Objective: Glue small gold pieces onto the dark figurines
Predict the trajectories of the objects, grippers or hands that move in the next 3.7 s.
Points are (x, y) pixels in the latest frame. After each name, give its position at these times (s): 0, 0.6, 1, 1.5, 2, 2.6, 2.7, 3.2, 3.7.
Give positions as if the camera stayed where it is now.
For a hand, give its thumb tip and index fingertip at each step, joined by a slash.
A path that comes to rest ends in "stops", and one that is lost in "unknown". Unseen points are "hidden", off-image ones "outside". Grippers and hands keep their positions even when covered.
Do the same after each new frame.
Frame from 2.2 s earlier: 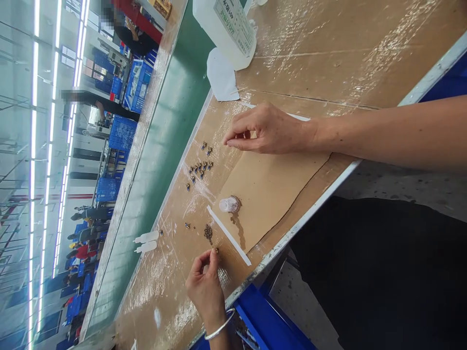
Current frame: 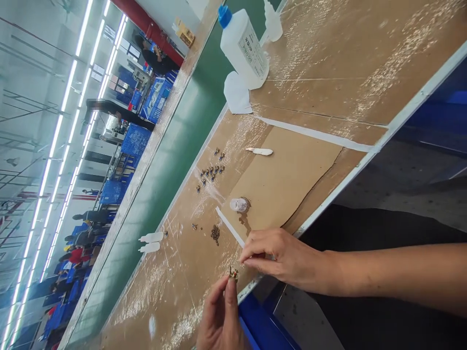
dark figurine with gold details: (233, 273) (253, 294) (259, 289) (264, 298) (267, 305) (263, 298) (260, 296) (262, 300) (264, 304)
left hand: (231, 280)/(223, 279) (256, 302)/(254, 300) (259, 305)/(256, 296) (260, 305)/(256, 299) (260, 303)/(257, 302) (261, 308)/(260, 301) (261, 308)/(260, 301) (257, 319)/(262, 303) (262, 313)/(264, 312)
right hand: (247, 264)/(242, 270) (260, 288)/(254, 294) (264, 284)/(263, 289) (266, 295)/(268, 299) (268, 300)/(272, 305) (265, 298)/(266, 298) (263, 295)/(263, 294) (268, 297)/(264, 297) (272, 301)/(266, 302)

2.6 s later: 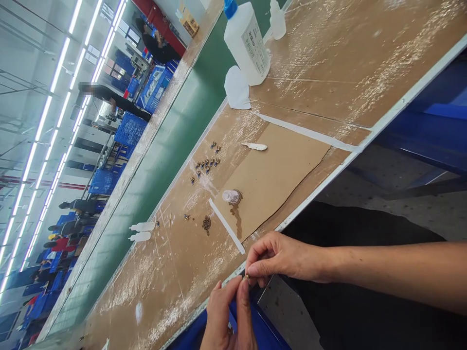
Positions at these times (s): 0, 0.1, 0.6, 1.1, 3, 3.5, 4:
dark figurine with gold details: (247, 276) (244, 274) (245, 278) (247, 281) hidden (182, 222) (182, 222)
left hand: (244, 287)/(244, 281) (245, 286)/(244, 280) (240, 295)/(246, 284) (245, 291)/(247, 290) (178, 215)/(179, 217) (181, 237)/(183, 238) (192, 222)/(192, 222)
right hand: (249, 276)/(250, 279) (247, 274)/(247, 275) (251, 276)/(247, 277) (254, 279)/(249, 281) (294, 141)/(286, 143) unknown

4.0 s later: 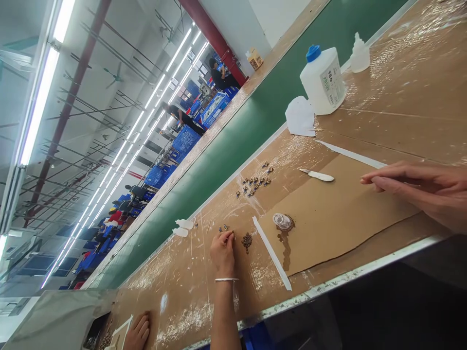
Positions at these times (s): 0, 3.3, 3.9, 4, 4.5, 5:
dark figurine with gold details: (220, 229) (220, 229) (219, 229) (219, 230) (232, 230) (254, 232)
left hand: (233, 232)/(232, 233) (251, 271)/(249, 267) (219, 227)/(217, 230) (220, 227)/(218, 230) unknown
right hand: (384, 191)/(365, 180) (382, 183)/(369, 180) (383, 183)/(367, 181) (382, 182)/(367, 180) (383, 181)/(369, 180) (391, 179)/(373, 180)

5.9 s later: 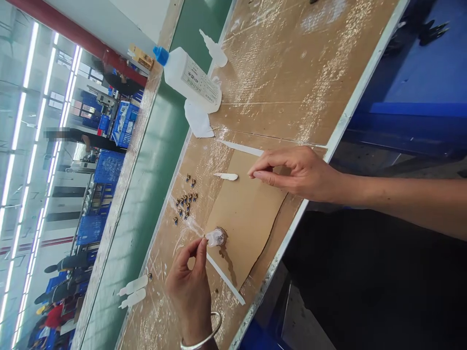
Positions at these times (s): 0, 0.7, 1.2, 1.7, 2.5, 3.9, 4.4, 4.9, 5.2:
dark figurine with gold details: (207, 239) (208, 236) (200, 295) (213, 296) (214, 293) (200, 306) (188, 249) hidden hidden
small gold piece: (217, 291) (217, 291) (217, 291) (216, 293) (217, 293) (206, 300) hidden hidden hidden
left hand: (205, 241)/(200, 241) (207, 240)/(203, 240) (196, 299)/(193, 304) (208, 298)/(208, 305) (211, 294)/(211, 301) (204, 313)/(200, 315) (189, 251)/(189, 254) (170, 242)/(172, 243) (185, 283)/(186, 283)

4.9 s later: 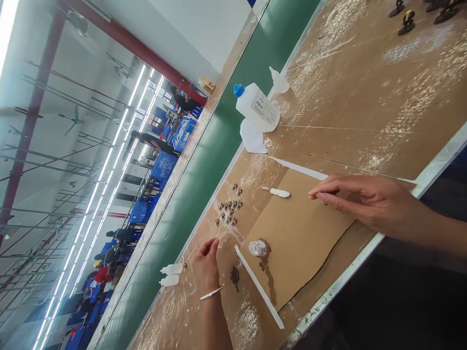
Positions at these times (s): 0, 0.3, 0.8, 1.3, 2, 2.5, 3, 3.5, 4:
dark figurine with gold details: (214, 263) (214, 263) (214, 263) (214, 263) (214, 263) (214, 263) (214, 259) (214, 262) (226, 266)
left hand: (213, 238)/(214, 240) (221, 281)/(220, 282) (232, 279)/(231, 279) (247, 303)/(251, 304) (247, 309)/(248, 302) (217, 281)/(216, 281) (214, 260)/(213, 263) (214, 262)/(214, 264) (225, 270)/(220, 267)

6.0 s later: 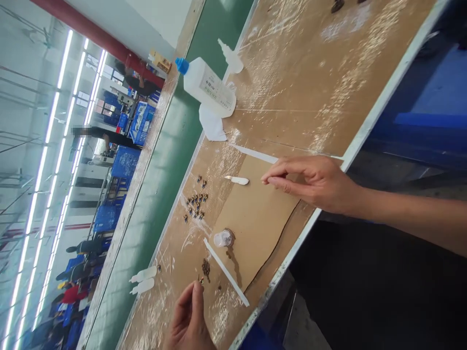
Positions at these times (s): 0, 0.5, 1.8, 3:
dark figurine with gold details: (201, 281) (215, 297) (218, 290) (231, 316)
small gold piece: (220, 287) (220, 287) (220, 290) (235, 313)
left hand: (198, 283)/(192, 286) (213, 298)/(212, 302) (216, 292)/(215, 297) (231, 324)/(224, 325)
right hand: (271, 183)/(264, 187) (271, 185)/(266, 186) (271, 184)/(265, 186) (270, 263)/(252, 270)

